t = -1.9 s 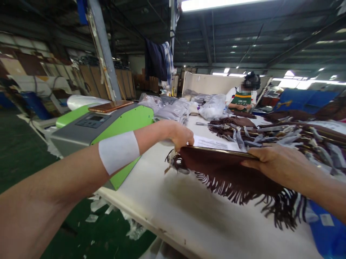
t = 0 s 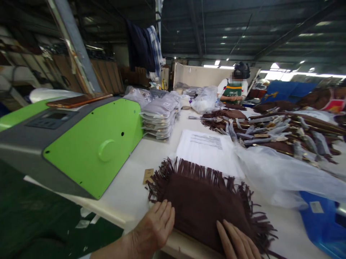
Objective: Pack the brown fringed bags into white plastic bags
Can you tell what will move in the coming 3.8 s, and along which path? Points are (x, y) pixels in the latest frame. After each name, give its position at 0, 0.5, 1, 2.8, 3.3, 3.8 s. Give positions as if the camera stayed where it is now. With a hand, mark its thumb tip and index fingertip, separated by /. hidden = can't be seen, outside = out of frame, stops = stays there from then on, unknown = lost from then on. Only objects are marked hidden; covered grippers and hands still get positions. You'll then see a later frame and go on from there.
brown fringed bag: (203, 207) (201, 202) (203, 202) (193, 197) (193, 196) (200, 200)
left hand: (168, 223)/(175, 212) (155, 162)/(158, 164) (154, 158)/(151, 156) (158, 201)/(167, 191) (150, 187)/(171, 183) (154, 172)/(172, 172)

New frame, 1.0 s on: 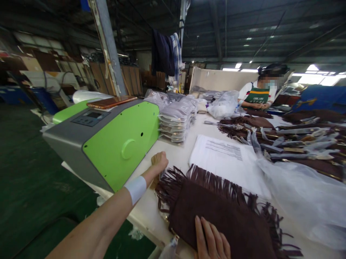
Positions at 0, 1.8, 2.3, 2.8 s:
brown fringed bag: (221, 217) (211, 210) (211, 209) (219, 215)
left hand: (169, 160)/(166, 157) (173, 206)/(182, 198) (166, 190)/(187, 189) (170, 175)/(188, 178)

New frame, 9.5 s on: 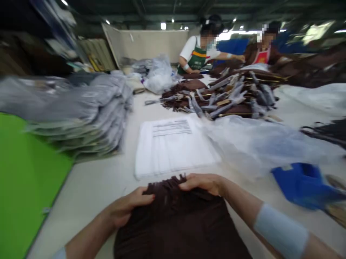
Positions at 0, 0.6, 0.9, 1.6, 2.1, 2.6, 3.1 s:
brown fringed bag: (176, 227) (172, 253) outside outside outside outside outside
right hand: (176, 190)/(173, 201) (170, 204)/(166, 208) (170, 207)/(162, 210) outside outside/(199, 228) outside/(200, 232) (209, 244)/(200, 215)

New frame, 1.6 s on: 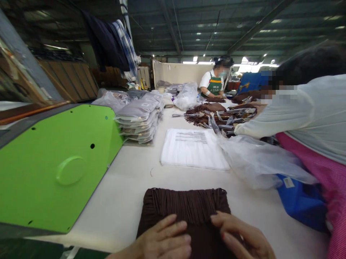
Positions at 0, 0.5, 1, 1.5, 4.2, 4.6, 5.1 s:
brown fringed bag: (185, 222) (186, 229) (187, 227) (190, 218) (191, 204) stops
small clear plastic bag: hidden hidden hidden hidden (270, 214) (256, 238) (219, 223)
left hand: outside/(189, 243) outside/(164, 234) (153, 256)/(169, 228) (155, 239)/(172, 213) (222, 228)/(230, 199) (253, 254)/(245, 228) (206, 223)/(198, 213)
right hand: (225, 234)/(218, 229) (210, 221)/(206, 198) (212, 221)/(207, 200) (212, 212)/(208, 194) (289, 217)/(280, 219) (277, 230)/(271, 234) (249, 225)/(247, 225)

